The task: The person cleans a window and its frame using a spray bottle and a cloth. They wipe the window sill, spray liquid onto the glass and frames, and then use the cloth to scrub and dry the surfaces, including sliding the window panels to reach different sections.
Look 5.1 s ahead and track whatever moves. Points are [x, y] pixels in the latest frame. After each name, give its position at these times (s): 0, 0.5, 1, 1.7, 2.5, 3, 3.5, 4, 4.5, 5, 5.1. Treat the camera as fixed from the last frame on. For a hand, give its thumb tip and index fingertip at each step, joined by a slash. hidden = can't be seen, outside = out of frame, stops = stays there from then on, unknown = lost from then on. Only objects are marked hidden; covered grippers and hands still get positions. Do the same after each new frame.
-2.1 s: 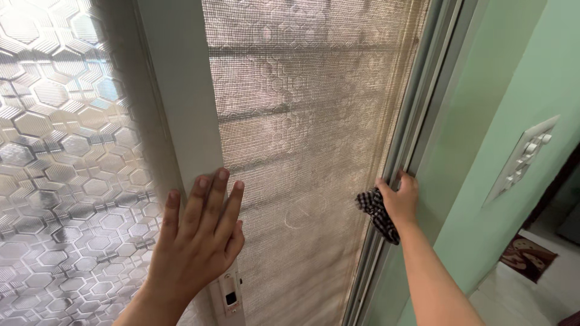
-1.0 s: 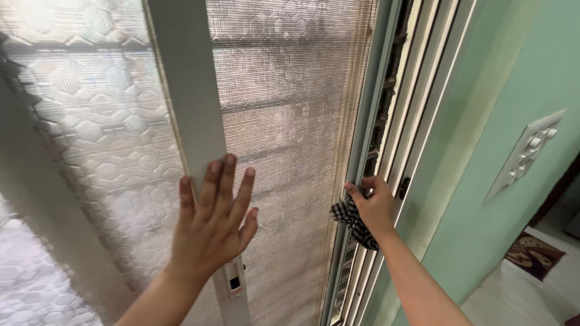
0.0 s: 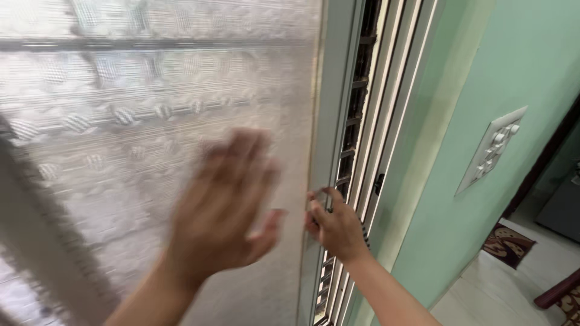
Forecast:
black and white checked cloth: [362, 235] [349, 235] [368, 226] [397, 222] [142, 234] [177, 215] [195, 221] [37, 108] [141, 224] [135, 239] [129, 239]
patterned glass sliding panel: [172, 154] [232, 174] [244, 184] [276, 178] [138, 151] stops
mesh screen sliding panel: [284, 140] [284, 140] [59, 205] [79, 204] [101, 192] [124, 182] [148, 188] [87, 244] [87, 244] [93, 154] [93, 151]
left hand: [283, 216]/[277, 160] outside outside/[21, 223] outside/[23, 240] [20, 243]/[56, 226] [43, 241]/[54, 232] [21, 246]/[34, 237] [17, 249]/[32, 241] [61, 236]/[49, 199] [117, 189]/[116, 178] [105, 194]/[103, 183]
right hand: [309, 214]/[310, 199] [345, 200]/[347, 181] [351, 199]/[354, 180] [371, 191]/[375, 169] [49, 258]/outside [101, 227]/[106, 219] [136, 218]/[138, 204] outside/[10, 99] [126, 259]/[113, 227] [141, 277]/[122, 254] [134, 275]/[108, 256]

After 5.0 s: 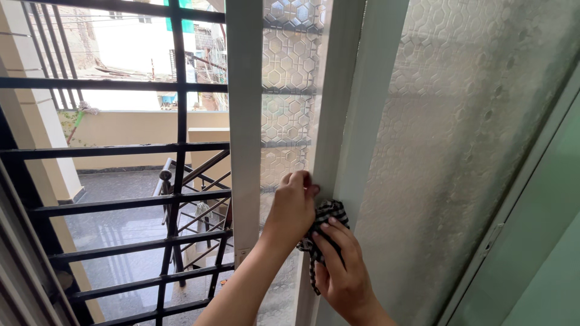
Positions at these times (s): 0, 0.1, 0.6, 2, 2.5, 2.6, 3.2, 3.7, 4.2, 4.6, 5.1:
black and white checked cloth: [324, 226] [323, 225] [299, 79] [315, 122] [318, 140] [295, 140] [311, 167] [317, 175] [310, 178] [296, 123] [308, 2]
mesh screen sliding panel: [326, 158] [330, 157] [337, 144] [320, 229] [320, 229] [320, 229] [320, 229] [340, 126] [336, 136] [322, 156] [335, 23]
patterned glass sliding panel: [283, 149] [283, 149] [283, 149] [269, 184] [233, 225] [223, 227] [211, 157] stops
left hand: [310, 185]/[307, 177] [302, 188]/[298, 179] [286, 197]/[292, 185] [260, 202]/[240, 172] [197, 214]/[181, 183] [194, 215]/[175, 183] [208, 229]/[191, 197] [305, 232]/[304, 221] [285, 236]/[270, 231] [276, 242]/[261, 235] [277, 230]/[264, 221]
right hand: [322, 257]/[317, 235] [320, 253]/[312, 233] [301, 100]/[301, 77] [305, 142]/[316, 118] [308, 152]/[344, 119] [286, 160]/[317, 123] [308, 171]/[346, 141] [318, 186]/[336, 147] [305, 197]/[306, 165] [283, 118]/[269, 101] outside

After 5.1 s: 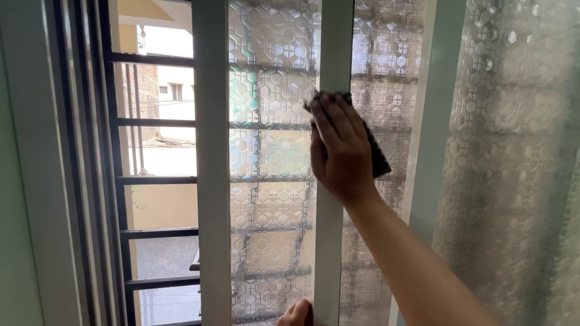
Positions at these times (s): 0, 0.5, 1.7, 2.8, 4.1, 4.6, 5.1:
black and white checked cloth: [355, 131] [357, 72] [344, 48] outside outside outside outside
left hand: [329, 313]/[315, 303] [326, 150]/[311, 150] [319, 112]/[314, 124] [315, 106]/[312, 117] [331, 96]/[312, 20] [322, 91]/[324, 26] [322, 87]/[325, 20]
right hand: [318, 128]/[316, 103] [339, 85]/[321, 57] [341, 62]/[323, 47] outside outside outside outside

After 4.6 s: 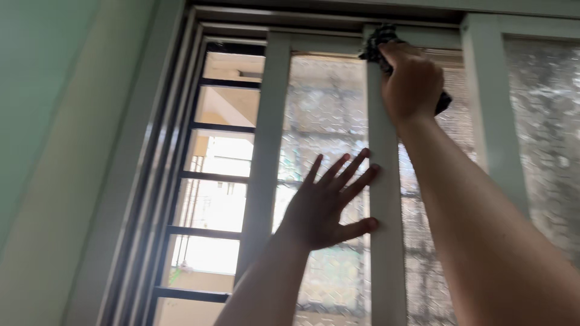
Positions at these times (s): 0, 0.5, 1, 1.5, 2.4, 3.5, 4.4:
black and white checked cloth: [390, 53] [402, 29] [419, 46] [409, 77] [417, 240] [427, 256] [434, 264]
left hand: [377, 227]/[374, 166] [377, 224]/[375, 161] [382, 222]/[377, 158] [380, 206]/[365, 147] [404, 299]/[382, 227] [406, 321]/[383, 255] [406, 317]/[386, 255]
right hand: [385, 68]/[382, 49] [384, 41]/[369, 25] [396, 45]/[390, 28] [391, 91]/[382, 82] [412, 264]/[395, 252] [438, 295]/[406, 260] [440, 304]/[411, 264]

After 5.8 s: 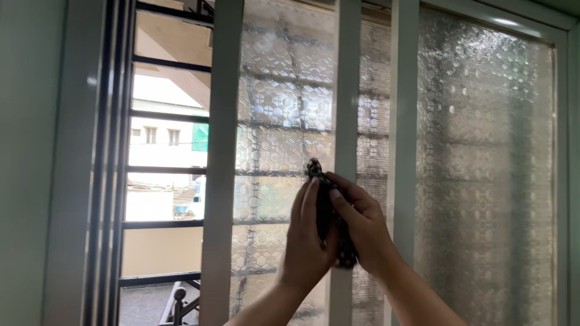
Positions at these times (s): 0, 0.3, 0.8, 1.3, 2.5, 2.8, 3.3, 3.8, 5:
black and white checked cloth: [328, 208] [305, 159] [321, 97] [324, 191] [307, 235] [308, 150] [297, 229] [295, 157] [281, 236]
left hand: [333, 219]/[314, 180] [304, 173]/[293, 132] [316, 121]/[314, 85] [320, 211]/[317, 175] [305, 261]/[301, 226] [319, 172]/[318, 143] [311, 249]/[317, 223] [302, 179]/[316, 160] [304, 260]/[313, 238]
right hand: [336, 195]/[330, 176] [336, 196]/[338, 166] [327, 206]/[329, 177] [342, 208]/[350, 181] [337, 211]/[348, 186] [321, 234]/[327, 210] [323, 239]/[332, 217] [323, 242]/[328, 221] [317, 247]/[323, 225]

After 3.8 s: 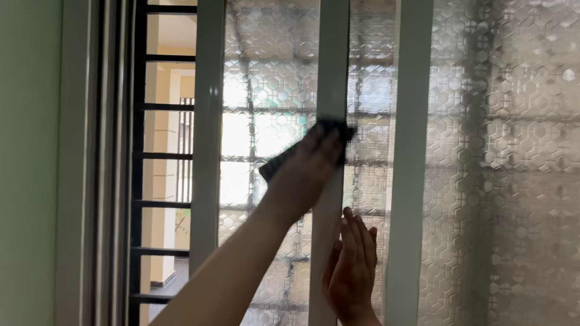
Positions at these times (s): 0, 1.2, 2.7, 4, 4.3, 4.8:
black and white checked cloth: [313, 145] [293, 231] [316, 196] [341, 208] [335, 287] [342, 213]
left hand: [321, 170]/[337, 148] [316, 258]/[328, 236] [297, 242]/[306, 224] [310, 248]/[311, 236] stops
right hand: [338, 242]/[344, 220] [330, 247]/[337, 223] [315, 231]/[312, 215] [333, 249]/[326, 231] [327, 313]/[322, 295] [332, 252]/[325, 234]

